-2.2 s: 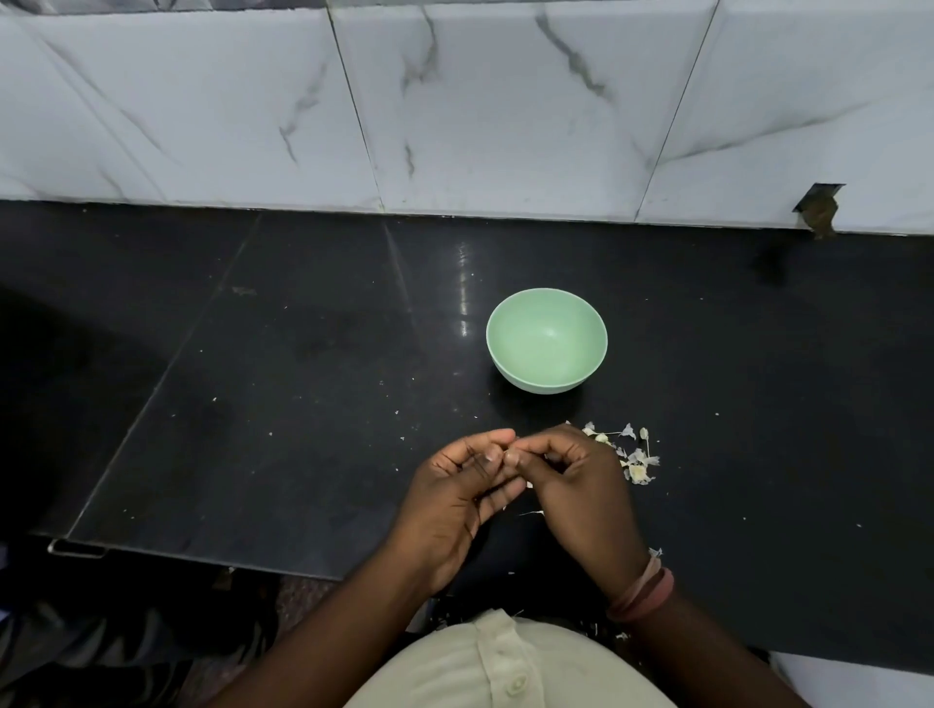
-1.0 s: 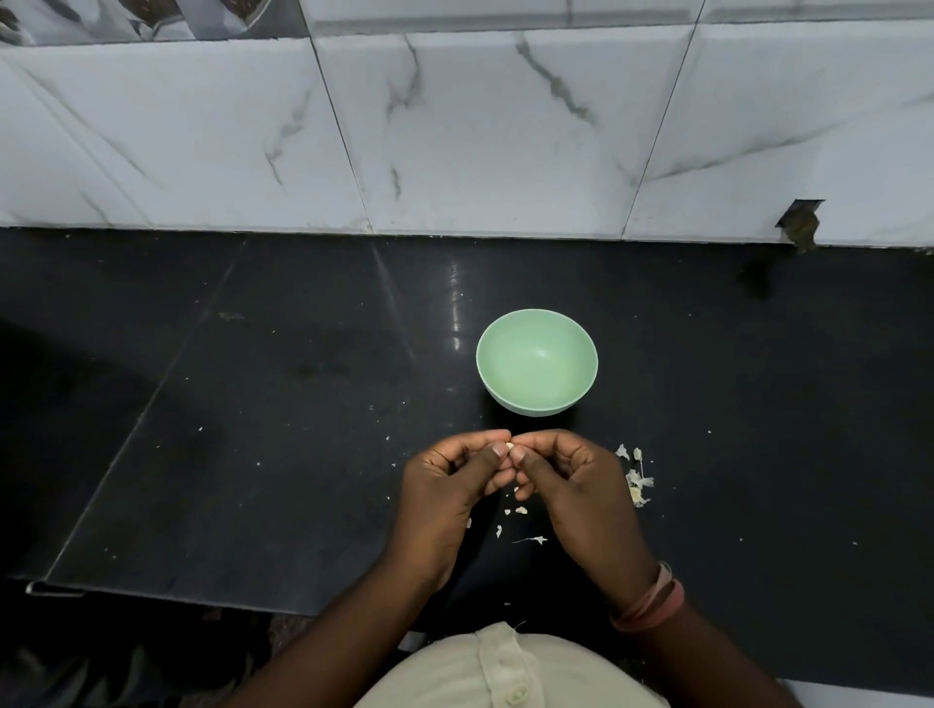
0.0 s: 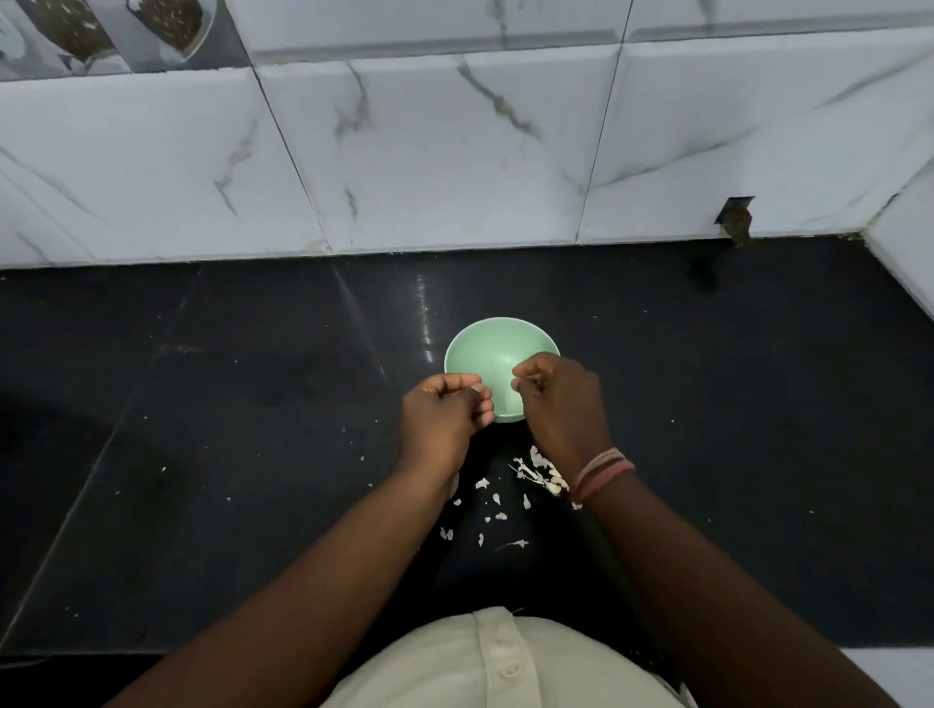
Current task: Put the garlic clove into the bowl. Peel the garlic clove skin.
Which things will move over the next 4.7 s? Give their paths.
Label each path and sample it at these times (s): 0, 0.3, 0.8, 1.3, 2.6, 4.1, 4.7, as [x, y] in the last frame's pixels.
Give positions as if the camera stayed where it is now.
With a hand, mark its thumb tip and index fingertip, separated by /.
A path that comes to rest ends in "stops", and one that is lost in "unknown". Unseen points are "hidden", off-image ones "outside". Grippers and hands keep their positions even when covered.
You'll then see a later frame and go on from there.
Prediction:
pale garlic clove: hidden hidden hidden hidden [519, 473] [518, 481] [495, 469]
left hand: [479, 392]/[480, 385] [508, 437]/[519, 439] [508, 479]/[533, 467] [512, 488]/[537, 477] [515, 483]/[519, 475] [513, 490]/[519, 467] [493, 478]/[494, 461]
right hand: [524, 382]/[515, 377] [558, 446]/[537, 431] [583, 468]/[575, 466] [558, 482]/[554, 489] [531, 481]/[522, 475] [525, 486]/[524, 496] [539, 491]/[527, 496]

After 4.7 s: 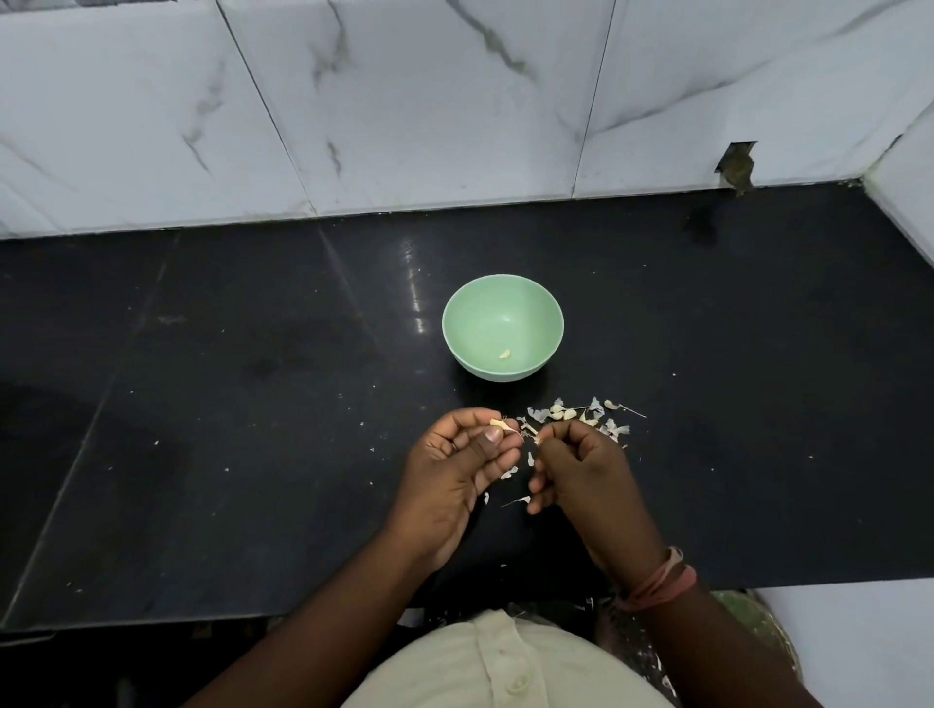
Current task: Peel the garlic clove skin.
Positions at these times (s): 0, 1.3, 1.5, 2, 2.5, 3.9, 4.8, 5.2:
pale garlic clove: [501, 425] [509, 445] [511, 448] [517, 454] [517, 465] [514, 460] [517, 446] [509, 442]
left hand: [499, 434]/[499, 417] [506, 450]/[512, 435] [506, 454]/[515, 444] [515, 456]/[527, 451] [516, 459]/[534, 462] [512, 464]/[512, 459] [511, 450]/[517, 450] [502, 444]/[508, 438]
right hand: [546, 446]/[534, 450] [519, 457]/[527, 467] [522, 462]/[524, 470] [525, 461]/[529, 470] [525, 473]/[530, 476] [523, 464]/[518, 457] [518, 455]/[512, 455] [510, 449]/[505, 448]

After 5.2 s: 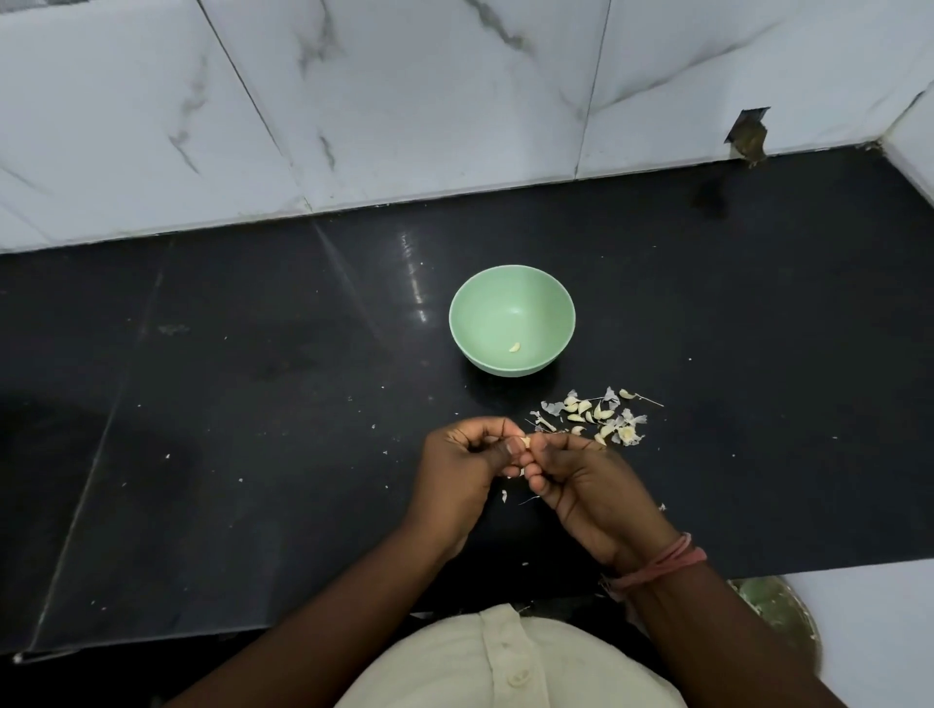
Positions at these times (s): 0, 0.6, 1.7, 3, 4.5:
pale garlic clove: [527, 441] [563, 434] [521, 435] [529, 430] [529, 435]
left hand: [520, 443]/[526, 437] [555, 437]/[554, 425] [521, 443]/[518, 422] [526, 437]/[524, 418] [533, 445]/[528, 425]
right hand: [528, 448]/[523, 448] [568, 434]/[559, 439] [533, 440]/[525, 436] [542, 428]/[528, 435] [537, 440]/[530, 446]

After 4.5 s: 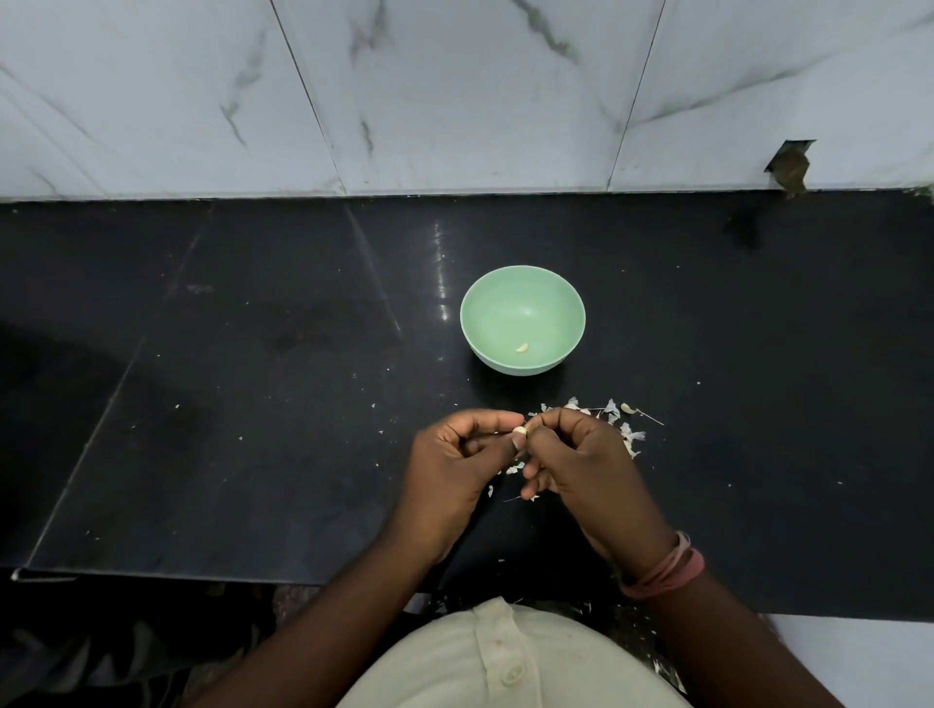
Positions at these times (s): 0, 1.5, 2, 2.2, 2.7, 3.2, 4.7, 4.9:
pale garlic clove: [520, 431] [497, 421] [506, 421] [508, 422] [510, 427] [505, 436] [511, 428] [512, 433]
left hand: [521, 441]/[520, 420] [492, 424]/[499, 411] [496, 427]/[498, 416] [496, 426]/[499, 414] [500, 431]/[503, 421] [492, 437]/[502, 430] [503, 433]/[507, 416] [505, 435]/[507, 421]

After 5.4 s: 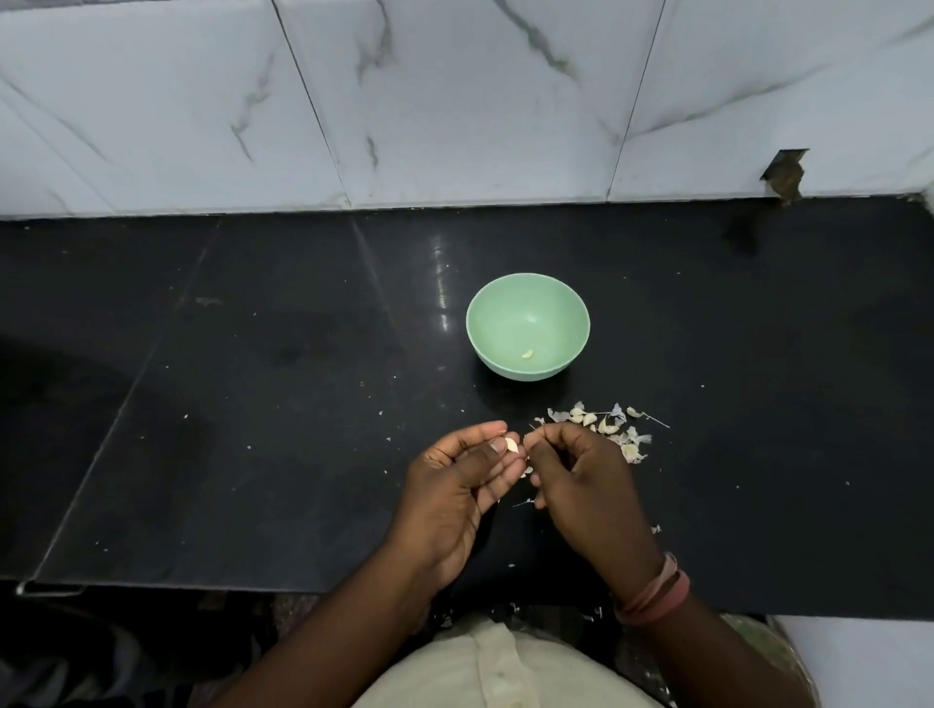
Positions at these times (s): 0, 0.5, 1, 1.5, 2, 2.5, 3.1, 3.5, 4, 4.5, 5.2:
left hand: [505, 447]/[507, 430] [508, 456]/[506, 438] [504, 466]/[506, 449] [501, 462]/[508, 446] [494, 460]/[494, 442] [483, 447]/[494, 444] [493, 444]/[501, 434] [492, 441]/[498, 432] [500, 441]/[506, 434] [497, 443]/[515, 436] [492, 449]/[500, 447]
right hand: [532, 438]/[523, 450] [527, 467]/[527, 443] [531, 464]/[513, 460] [524, 463]/[510, 465] [512, 457]/[505, 452] [516, 444]/[510, 428] [512, 443]/[507, 438] [512, 444]/[509, 443] [516, 447]/[514, 450] [508, 444]/[510, 448] [516, 442]/[523, 457]

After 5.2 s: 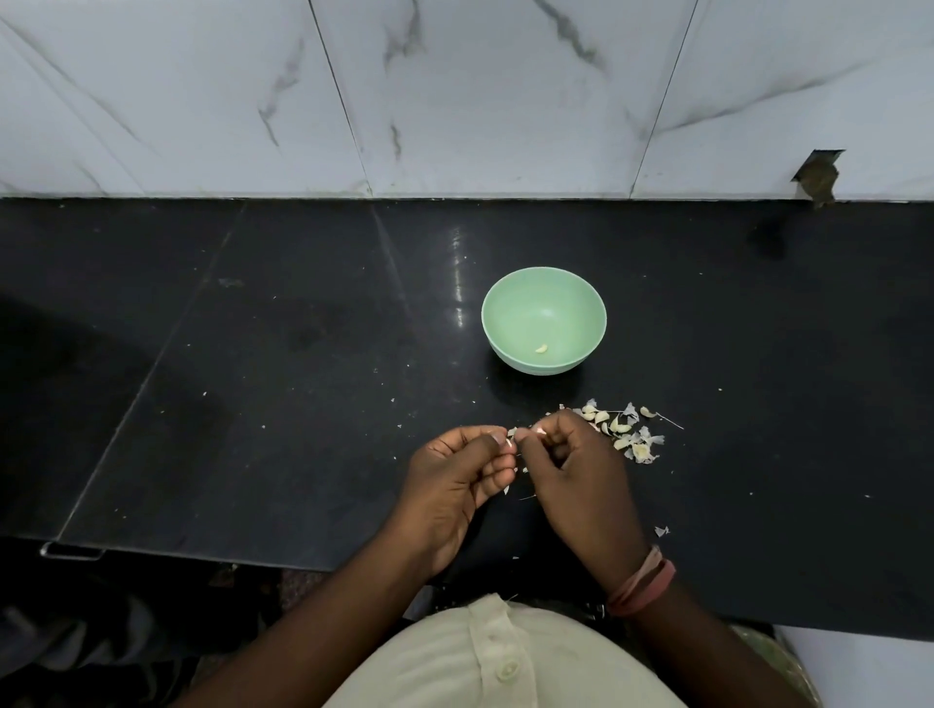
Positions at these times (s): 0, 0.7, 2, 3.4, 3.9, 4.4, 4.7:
pale garlic clove: [509, 441] [490, 447] [504, 425] [512, 431] [519, 424] [511, 437] [511, 432]
left hand: [501, 439]/[509, 437] [486, 435]/[506, 446] [479, 429]/[498, 430] [504, 420]/[515, 435] [508, 431]/[517, 422] [504, 430]/[514, 432] [490, 427]/[512, 426]
right hand: [526, 433]/[532, 448] [513, 446]/[512, 415] [509, 429]/[509, 420] [514, 437]/[509, 427] [518, 434]/[523, 429] [516, 443]/[514, 438] [519, 441]/[516, 434]

